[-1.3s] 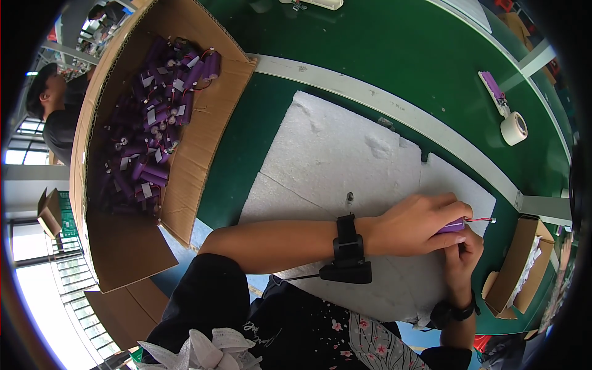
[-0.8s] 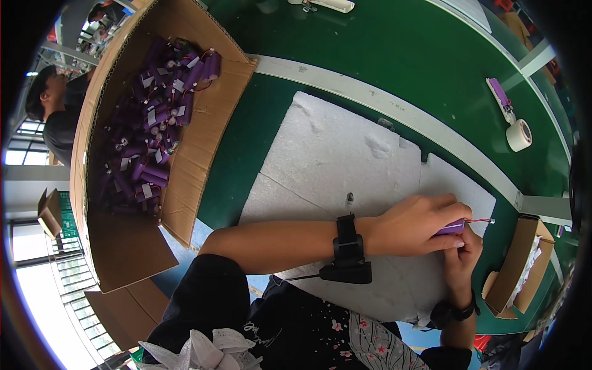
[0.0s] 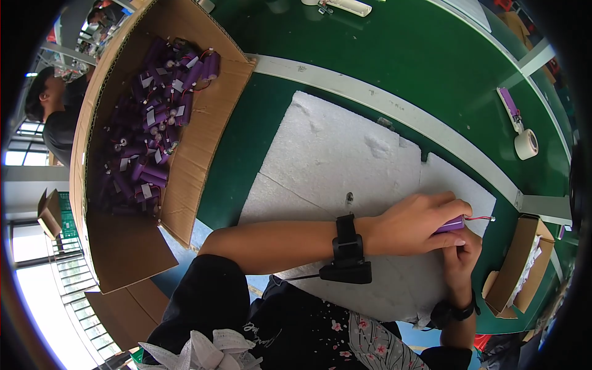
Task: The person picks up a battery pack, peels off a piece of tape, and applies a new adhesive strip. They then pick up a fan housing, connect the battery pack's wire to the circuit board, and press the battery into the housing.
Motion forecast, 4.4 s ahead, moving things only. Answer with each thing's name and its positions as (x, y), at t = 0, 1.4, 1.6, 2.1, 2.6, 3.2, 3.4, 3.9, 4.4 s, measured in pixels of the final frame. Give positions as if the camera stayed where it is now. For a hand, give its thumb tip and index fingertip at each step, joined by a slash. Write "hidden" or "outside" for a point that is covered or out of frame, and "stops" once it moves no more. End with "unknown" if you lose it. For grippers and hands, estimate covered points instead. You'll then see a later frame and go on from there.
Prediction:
purple battery pack with wire: (450, 225) (432, 188) (443, 209) (451, 215) (443, 204) (470, 217) (462, 215) (453, 236) (439, 245)
cream handheld fan housing: (339, 4) (339, 4) (339, 4) (339, 4) (381, 12) (449, 159) (443, 206) (438, 211) (435, 210)
left hand: (456, 245)/(465, 216) (444, 201)/(448, 171) (449, 220)/(462, 190) (449, 169)/(449, 122) (391, 21)/(374, 6) (433, 167)/(437, 153) (417, 227)/(427, 208) (408, 234)/(424, 209) (404, 231)/(423, 221)
right hand: (442, 237)/(444, 232) (507, 203)/(499, 186) (436, 233)/(467, 185) (432, 232)/(451, 193) (423, 223)/(440, 196) (456, 207)/(459, 197) (437, 213)/(450, 208) (432, 226)/(448, 223) (421, 232)/(432, 226)

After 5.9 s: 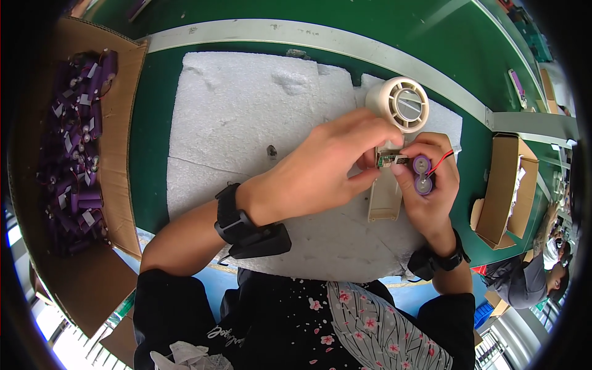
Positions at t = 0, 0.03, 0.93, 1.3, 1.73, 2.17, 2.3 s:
left hand: (374, 173)/(400, 141) (373, 173)/(399, 142) (375, 172)/(392, 146) (378, 168)/(384, 147) (380, 168)/(382, 148) (381, 164)/(396, 148) (378, 165)/(398, 154)

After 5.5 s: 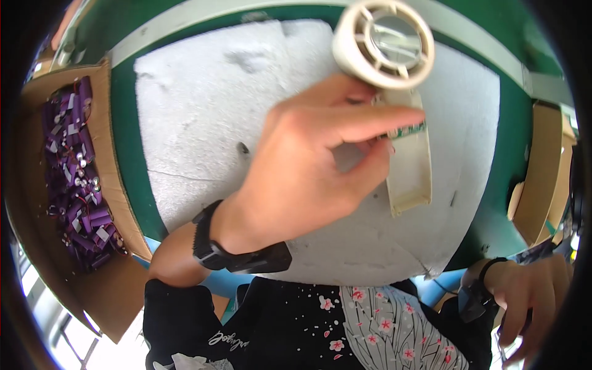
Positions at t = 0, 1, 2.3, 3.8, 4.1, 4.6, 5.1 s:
purple battery pack with wire: hidden (464, 190) (470, 172) hidden hidden (448, 189) (443, 192)
left hand: (365, 142)/(411, 114) (396, 157)/(412, 127) (399, 147)/(415, 126) (404, 152)/(414, 127) (406, 152)/(413, 127) (397, 156)/(415, 126) (383, 153)/(418, 127)

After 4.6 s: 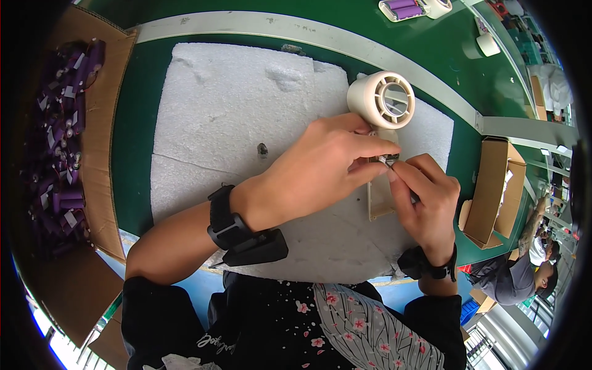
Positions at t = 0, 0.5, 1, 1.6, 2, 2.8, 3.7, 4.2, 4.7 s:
purple battery pack with wire: (414, 197) (410, 200) (412, 196) (415, 191) (412, 184) (411, 208) (393, 210) (377, 194) (379, 189)
left hand: (378, 171)/(394, 149) (367, 168)/(396, 150) (368, 165)/(396, 149) (367, 176)/(397, 161) (367, 174)/(397, 161) (361, 156)/(392, 139) (363, 161)/(390, 142) (369, 156)/(394, 142) (371, 156)/(394, 141)
right hand: (393, 175)/(395, 169) (392, 180)/(395, 176) (383, 180)/(388, 177) (387, 178)/(402, 156) (384, 176)/(393, 149) (412, 226)/(401, 152) (398, 248)/(395, 174) (380, 221)/(383, 172) (384, 223)/(385, 185)

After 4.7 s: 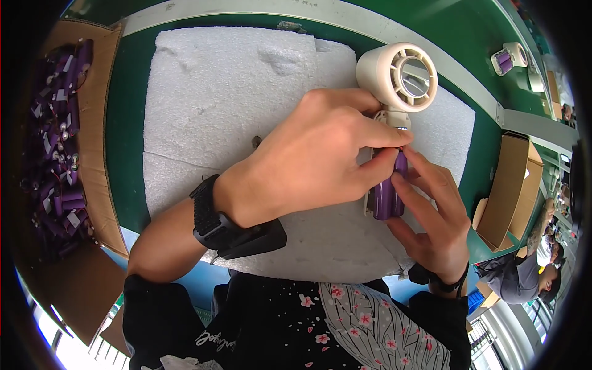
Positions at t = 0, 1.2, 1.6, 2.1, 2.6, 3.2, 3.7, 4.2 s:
purple battery pack with wire: (389, 187) (391, 179) (389, 178) (390, 177) (389, 176) (389, 171) (401, 198) (404, 151)
cream handheld fan housing: (392, 121) (395, 120) (394, 119) (396, 117) (397, 119) (393, 117) (407, 133) (414, 96)
left hand: (381, 149)/(408, 133) (378, 173)/(404, 132) (380, 168)/(410, 129) (378, 165)/(407, 127) (381, 167)/(411, 128) (379, 168)/(409, 125) (378, 176)/(407, 135) (381, 137)/(404, 88)
right hand: (393, 221)/(396, 182) (395, 209)/(419, 188) (392, 206)/(411, 176) (392, 199)/(406, 155) (382, 210)/(406, 147) (382, 204)/(400, 149) (388, 167)/(398, 155) (398, 163)/(418, 117)

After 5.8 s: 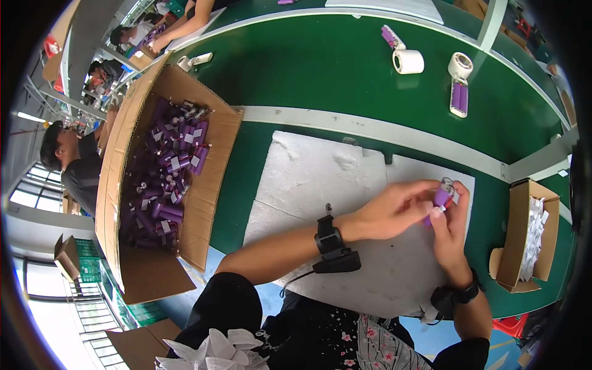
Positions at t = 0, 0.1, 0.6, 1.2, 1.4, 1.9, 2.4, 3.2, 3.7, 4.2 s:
purple battery pack with wire: (439, 202) (441, 203) (429, 202) (415, 199) (415, 203) (418, 211) (417, 207) (416, 205) (416, 208) (416, 211)
left hand: (432, 197)/(437, 190) (434, 216)/(438, 193) (432, 218)/(429, 192) (424, 204)/(429, 192) (426, 206)/(431, 197) (426, 214)/(433, 199) (426, 210)/(433, 198) (427, 212)/(434, 196) (426, 213)/(436, 195) (422, 198)/(435, 188)
right hand: (428, 209)/(443, 181) (428, 214)/(445, 190) (425, 220)/(439, 197) (415, 223)/(414, 227) (414, 224)/(414, 227) (420, 229)/(415, 231) (417, 226)/(416, 230) (421, 224)/(411, 221) (419, 225)/(419, 226) (426, 227)/(426, 231)

